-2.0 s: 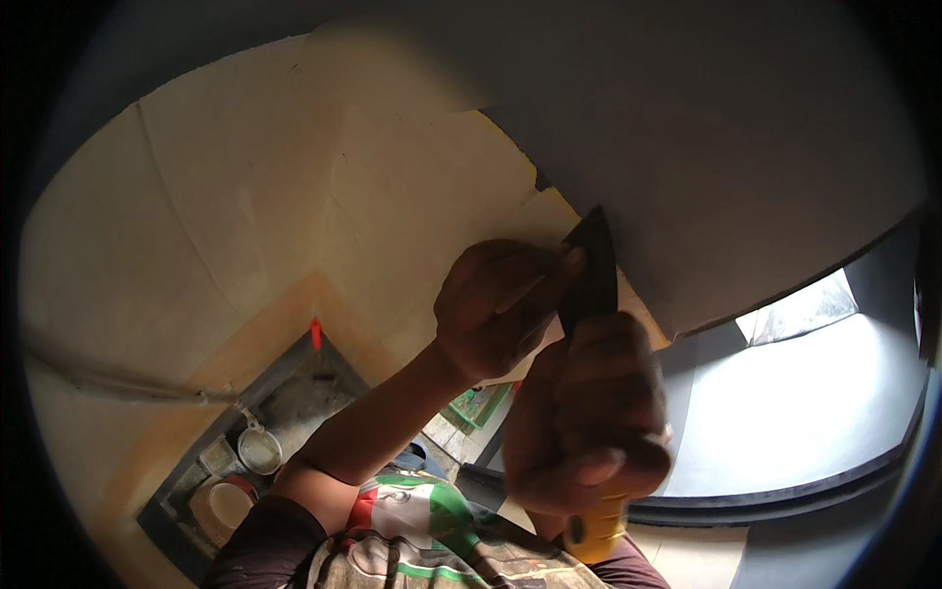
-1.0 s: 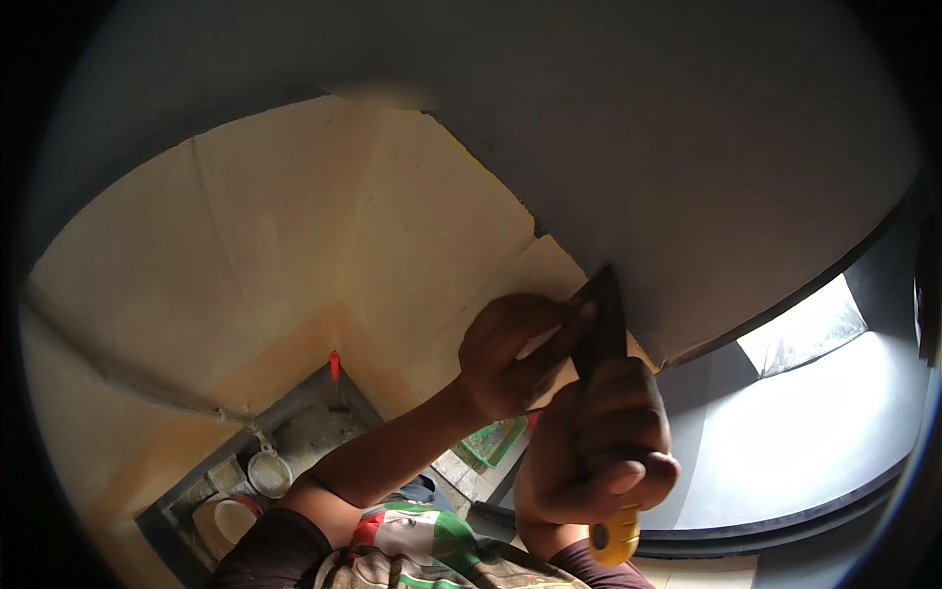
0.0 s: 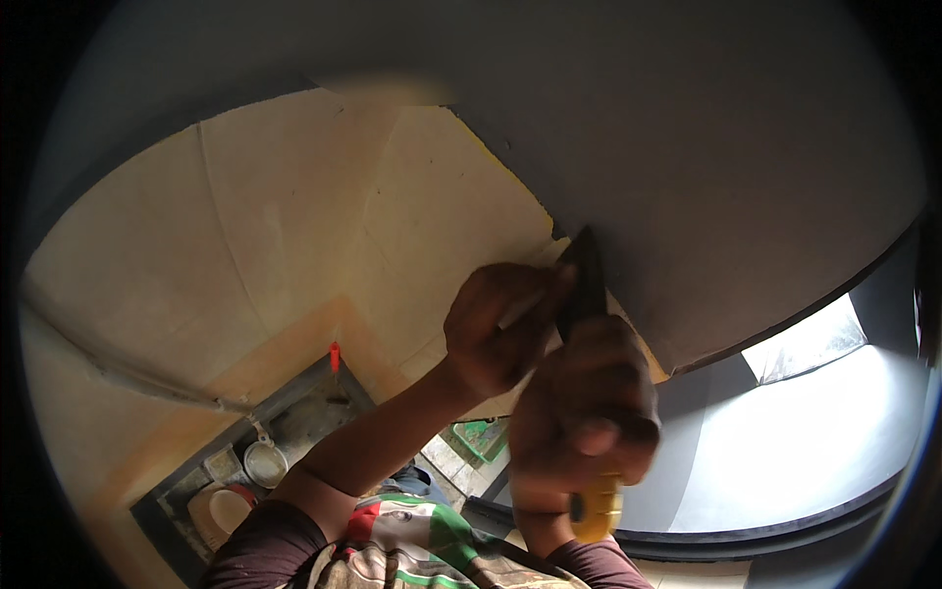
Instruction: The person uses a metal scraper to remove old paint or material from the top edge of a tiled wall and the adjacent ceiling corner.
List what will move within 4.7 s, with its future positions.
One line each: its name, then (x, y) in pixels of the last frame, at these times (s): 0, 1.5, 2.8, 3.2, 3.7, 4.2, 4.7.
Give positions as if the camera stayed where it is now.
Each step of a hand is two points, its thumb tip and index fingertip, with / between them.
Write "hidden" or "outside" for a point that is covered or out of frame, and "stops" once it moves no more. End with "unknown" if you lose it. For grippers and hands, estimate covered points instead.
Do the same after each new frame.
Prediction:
metal scraper with yellow handle: (584, 306) (569, 375) (583, 324) (572, 321) (564, 305) (554, 289) (557, 281)
left hand: (555, 311)/(563, 268) (537, 347)/(554, 314) (586, 366)/(568, 283) (569, 362)/(555, 278) (563, 351)/(550, 269) (556, 338)/(541, 250) (558, 327)/(542, 245)
right hand: (594, 424)/(582, 422) (561, 443)/(616, 366) (560, 400)/(557, 305) (558, 422)/(565, 323) (543, 410)/(538, 297) (537, 406)/(534, 299) (546, 392)/(542, 294)

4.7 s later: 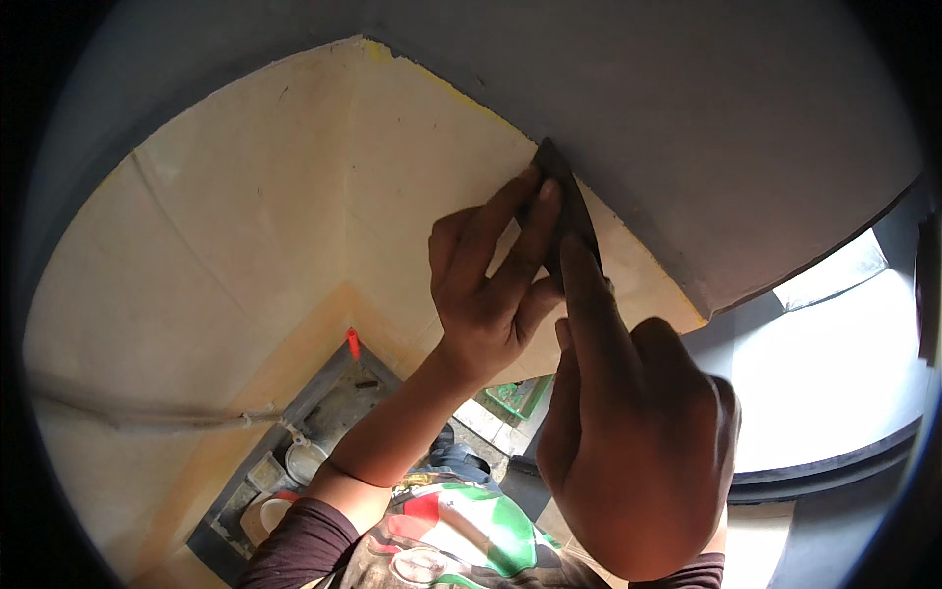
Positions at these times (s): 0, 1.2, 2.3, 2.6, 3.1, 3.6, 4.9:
metal scraper with yellow handle: (578, 236) (536, 173) (507, 156) (506, 200) (592, 455) (554, 443) (632, 383)
left hand: (586, 288)/(553, 194) (541, 219)/(513, 146) (483, 193)/(482, 128) (507, 232)/(476, 145) (555, 277)/(500, 140) (570, 240)/(484, 104) (631, 373)/(635, 356)
right hand: (584, 370)/(566, 256) (531, 293)/(540, 189) (504, 297)/(515, 190) (546, 310)/(538, 227) (605, 483)/(602, 469) (564, 468)/(566, 441) (630, 398)/(634, 366)

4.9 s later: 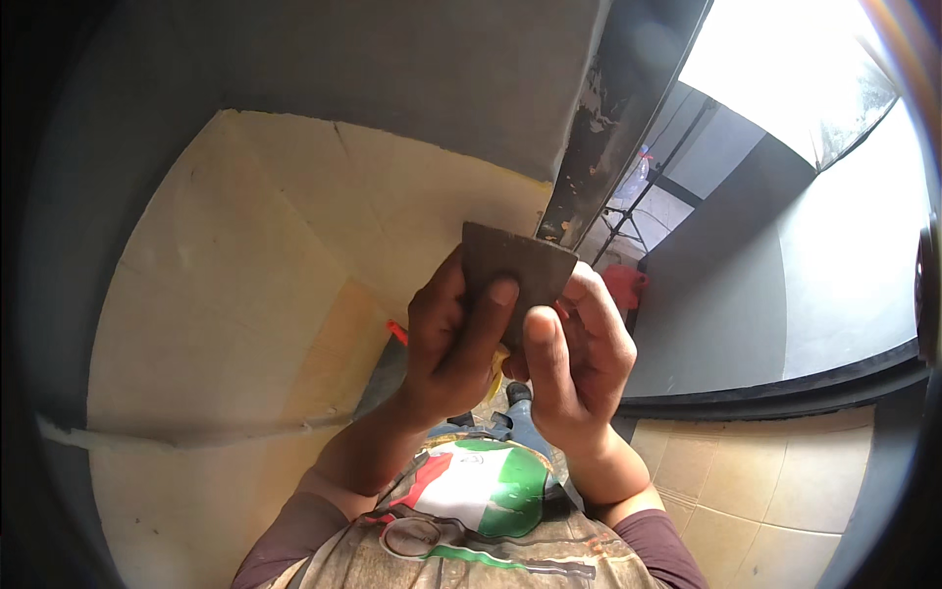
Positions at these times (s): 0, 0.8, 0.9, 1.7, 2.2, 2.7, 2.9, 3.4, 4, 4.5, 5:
metal scraper with yellow handle: (520, 294) (527, 229) (527, 231) (506, 227) (510, 227) (522, 221) (518, 224) (515, 230) (521, 235) (522, 232) (521, 214)
left hand: (501, 283)/(517, 262) (515, 246)/(526, 238) (512, 246)/(526, 239) (491, 240)/(508, 246) unknown
right hand: (518, 314)/(526, 274) (540, 235)/(541, 262) (538, 236)/(540, 263) (516, 240)/(513, 252) (522, 236)/(517, 252) (531, 238)/(530, 258) (530, 239)/(527, 255) (529, 235)/(516, 243) (535, 242)/(527, 259) (544, 232)/(549, 294) (547, 213)/(544, 281)

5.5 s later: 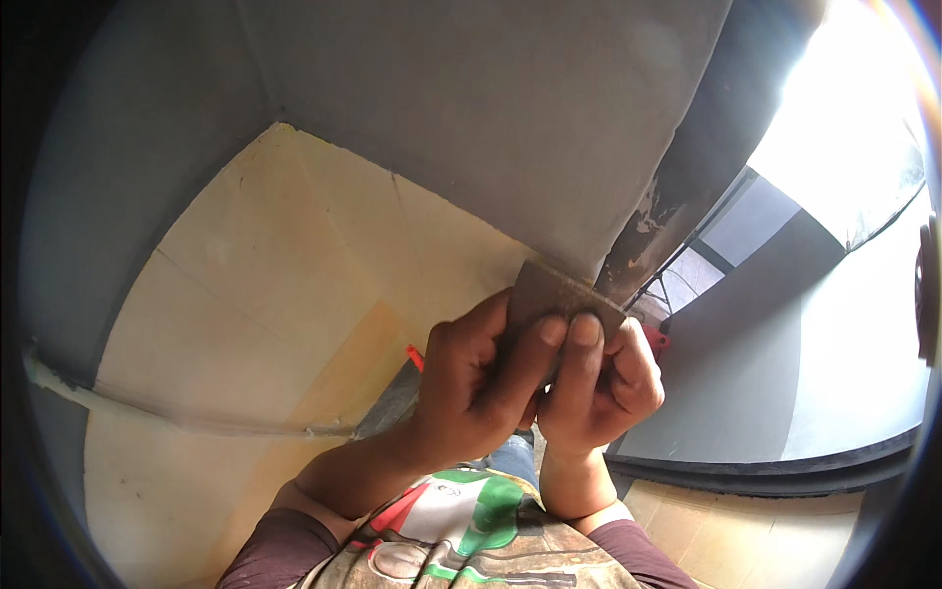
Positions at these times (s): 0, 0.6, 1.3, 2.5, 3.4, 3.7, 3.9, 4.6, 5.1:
metal scraper with yellow handle: (564, 311) (687, 401) (680, 356) (634, 356) (632, 282) (618, 277) (621, 276) (620, 268) (545, 213)
left hand: (554, 328)/(563, 329) (650, 385)/(561, 260) (633, 362)/(534, 281) (588, 436)/(600, 382) (593, 280)/(655, 285) (584, 274)/(639, 290) (582, 275)/(635, 299) (568, 272)/(612, 294) (547, 254)/(597, 274)
right hand: (577, 315)/(566, 327) (745, 393)/(718, 378) (698, 328)/(692, 328) (639, 362)/(630, 319) (615, 352)/(631, 286) (608, 342)/(621, 282) (607, 345)/(624, 286) (584, 341)/(609, 280) (558, 322)/(583, 253)

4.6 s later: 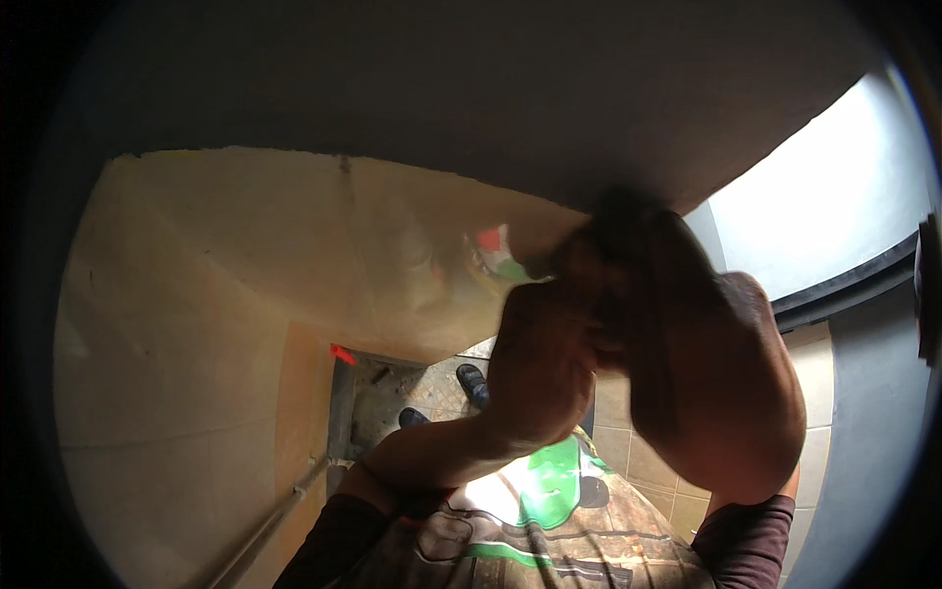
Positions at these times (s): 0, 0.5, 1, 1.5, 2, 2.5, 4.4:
metal scraper with yellow handle: (621, 239) (514, 194) (637, 396) (623, 328) (588, 319) (612, 331) (611, 308)
left hand: (551, 253)/(611, 264) (517, 237)/(580, 244) (514, 440)/(336, 330) (607, 398)/(539, 336) (527, 453)/(459, 411) (609, 332)/(603, 327) (586, 333)/(571, 363)
right hand: (613, 330)/(621, 258) (587, 325)/(594, 240) (625, 412)/(627, 383) (616, 348)/(614, 318) (600, 333)/(591, 310) (617, 342)/(608, 332) (620, 307)/(608, 310)

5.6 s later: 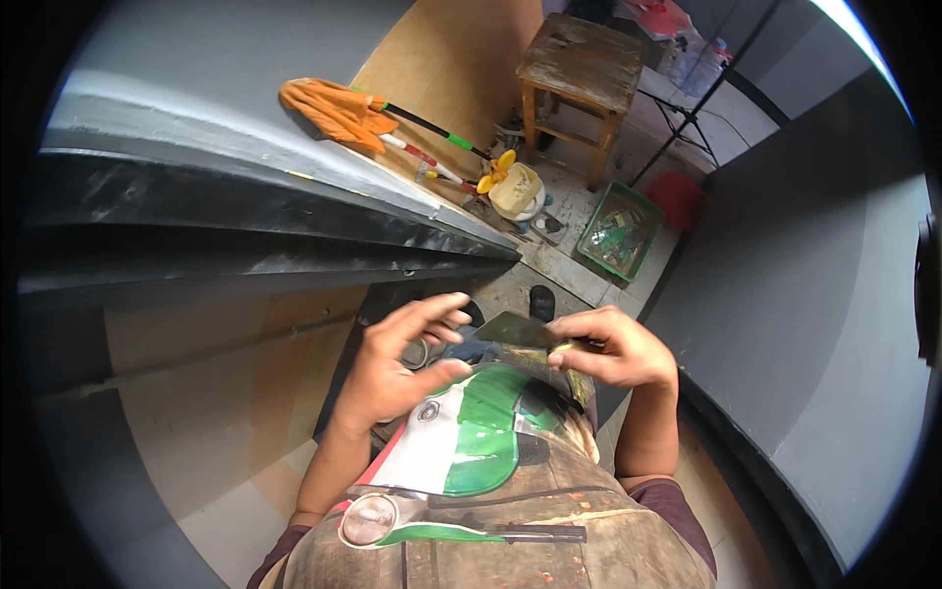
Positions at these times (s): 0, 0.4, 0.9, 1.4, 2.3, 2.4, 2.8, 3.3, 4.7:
metal scraper with yellow handle: (542, 340) (496, 363) (351, 387) (309, 382) (327, 382) (329, 377) (321, 381) (218, 344) (129, 255)
left hand: (466, 356)/(455, 318) (445, 369)/(428, 365) (274, 357)/(289, 365) (249, 375)/(264, 369) (260, 360)/(278, 377) (260, 362)/(277, 372) (270, 344)/(277, 344) (218, 327)/(200, 313) (147, 222)/(142, 199)
right hand: (554, 362)/(542, 338) (515, 383)/(498, 366) (408, 420)/(361, 357) (375, 419)/(317, 371) (383, 417)/(332, 358) (380, 411)/(337, 352) (357, 423)/(314, 366) (265, 426)/(214, 336) (131, 345)/(135, 332)

